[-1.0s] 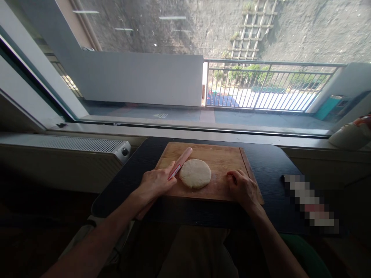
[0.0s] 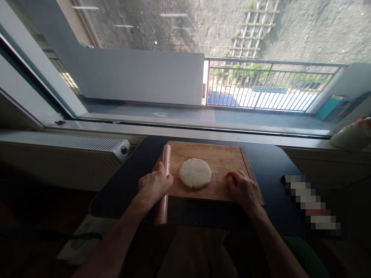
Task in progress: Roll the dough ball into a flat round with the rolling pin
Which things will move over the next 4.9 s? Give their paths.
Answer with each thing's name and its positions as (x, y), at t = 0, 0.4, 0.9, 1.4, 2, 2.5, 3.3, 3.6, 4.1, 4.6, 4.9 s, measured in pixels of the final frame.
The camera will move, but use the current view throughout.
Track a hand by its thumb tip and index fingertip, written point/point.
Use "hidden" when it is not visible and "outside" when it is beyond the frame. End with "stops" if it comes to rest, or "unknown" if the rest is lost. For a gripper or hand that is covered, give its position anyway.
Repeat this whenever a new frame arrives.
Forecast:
wooden rolling pin: (164, 180) (175, 184) (169, 181) (170, 157) (180, 152) (195, 153) (203, 187) (197, 190) (199, 186) (204, 185) (197, 176)
left hand: (174, 176)/(166, 168) (176, 177)/(169, 164) (175, 174)/(171, 163) (174, 161)/(180, 154) (181, 156)/(187, 153) (187, 155)/(191, 148) (149, 160)/(159, 159) (149, 159)/(159, 158) (146, 158)/(157, 158) (148, 158)/(158, 158) (174, 166)/(177, 162)
right hand: (233, 176)/(229, 175) (233, 176)/(230, 175) (233, 176)/(229, 175) (233, 176)/(229, 174) (234, 177)/(229, 176) (209, 160)/(206, 159) (242, 197)/(231, 186) (225, 190)/(217, 183) (224, 191)/(218, 186) (229, 187)/(221, 183) (225, 181)/(217, 176)

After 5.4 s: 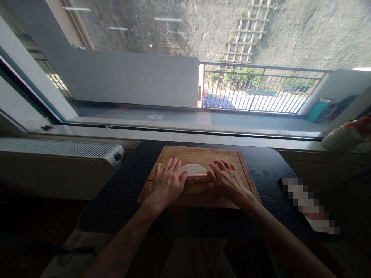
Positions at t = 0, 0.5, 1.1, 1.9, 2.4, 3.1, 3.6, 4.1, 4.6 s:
wooden rolling pin: (196, 178) (195, 186) (195, 181) (195, 184) (195, 184) (195, 180) (196, 170) stops
left hand: (186, 174)/(183, 161) (185, 190)/(186, 171) (185, 184)/(182, 166) (183, 190)/(179, 170) (181, 194)/(177, 172) (182, 188)/(181, 168) (183, 177)/(179, 160) stops
right hand: (209, 173)/(209, 167) (213, 194)/(211, 177) (212, 187)/(213, 171) (210, 191)/(212, 172) (219, 195)/(217, 175) (219, 186)/(215, 169) (219, 178)/(216, 163) (218, 178)/(216, 163) (220, 182)/(218, 165)

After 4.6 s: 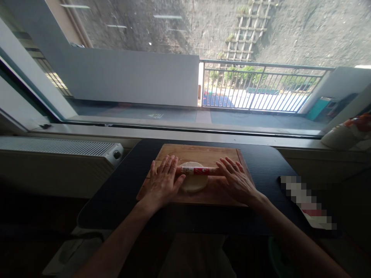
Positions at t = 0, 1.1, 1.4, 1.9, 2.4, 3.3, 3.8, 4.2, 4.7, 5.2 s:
wooden rolling pin: (195, 171) (195, 169) (195, 169) (195, 173) (195, 167) (196, 164) (195, 162) (195, 167) (195, 166) (195, 173)
left hand: (182, 177)/(178, 159) (182, 175)/(177, 158) (183, 174)/(178, 157) (179, 189)/(179, 169) (182, 177)/(179, 160) (185, 166)/(182, 156) (186, 158)/(184, 153) (184, 168)/(182, 157) (183, 169)/(183, 161) (183, 178)/(182, 167)
right hand: (219, 181)/(217, 164) (218, 180)/(217, 163) (217, 180)/(216, 163) (215, 186)/(214, 167) (214, 177)/(214, 161) (211, 170)/(212, 156) (210, 163)/(211, 155) (212, 178)/(212, 163) (213, 181)/(213, 165) (215, 183)/(215, 168)

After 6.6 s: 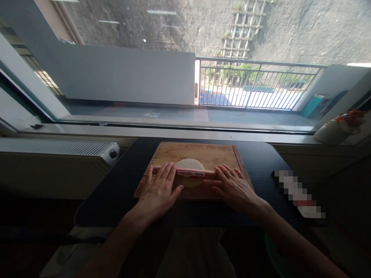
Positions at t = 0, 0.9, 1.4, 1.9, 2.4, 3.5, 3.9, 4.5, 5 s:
wooden rolling pin: (191, 174) (191, 182) (188, 177) (181, 173) (179, 174) (174, 166) (177, 165) (180, 159) (182, 159)
left hand: (179, 189)/(175, 169) (171, 206)/(167, 180) (174, 204)/(166, 178) (172, 197)/(169, 175) (173, 199)/(170, 176) (162, 179)/(160, 165) (167, 174)/(164, 160) (167, 158)/(167, 155) (169, 156)/(168, 159)
right hand: (216, 192)/(216, 172) (215, 200)/(214, 175) (202, 172)/(202, 157) (185, 155)/(187, 150) (180, 154)/(181, 153) (171, 143)/(175, 140) (177, 146)/(181, 145) (195, 152)/(194, 151) (195, 155)/(196, 153)

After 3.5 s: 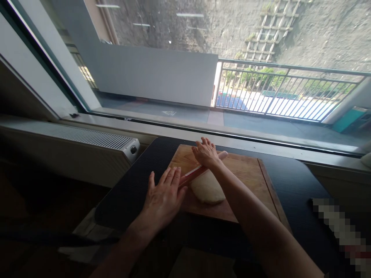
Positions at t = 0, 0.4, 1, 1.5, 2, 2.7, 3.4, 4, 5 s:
wooden rolling pin: (195, 173) (199, 173) (203, 166) (205, 167) (207, 171) (209, 186) (206, 194) (219, 188) (230, 182)
left hand: (184, 188)/(182, 171) (189, 182)/(186, 166) (190, 164)/(188, 160) (193, 162)/(190, 165) (193, 168)/(192, 166) (193, 195)/(189, 176) (188, 201)/(193, 178) (221, 167)/(217, 159) (236, 165)/(230, 163)
right hand: (194, 147)/(197, 144) (201, 152)/(203, 150) (220, 161)/(217, 160) (221, 166)/(219, 162) (226, 179)/(223, 169) (234, 200)/(231, 183) (232, 230)/(234, 201) (234, 219)/(235, 196) (252, 211)/(248, 190)

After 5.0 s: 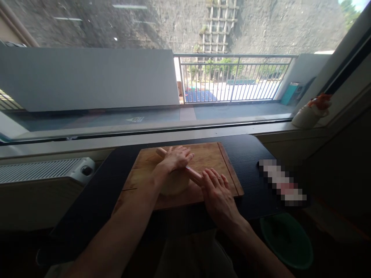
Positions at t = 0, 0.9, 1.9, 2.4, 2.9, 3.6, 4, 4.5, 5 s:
wooden rolling pin: (188, 171) (186, 169) (172, 170) (173, 164) (172, 164) (171, 163) (169, 165) (167, 169) (167, 177)
left hand: (192, 155)/(190, 154) (187, 154)/(186, 156) (160, 173)/(162, 161) (160, 167)/(160, 157) (158, 163)/(157, 156) (158, 167)/(158, 159) (157, 168)/(157, 161) (155, 183)/(155, 168) (153, 193)/(153, 176)
right hand: (205, 189)/(201, 173) (203, 189)/(198, 175) (188, 173)/(189, 159) (186, 163)/(189, 154) (183, 161)/(186, 155) (184, 157)/(186, 156) (182, 160)/(184, 154) (179, 163)/(182, 154) (181, 172)/(181, 163)

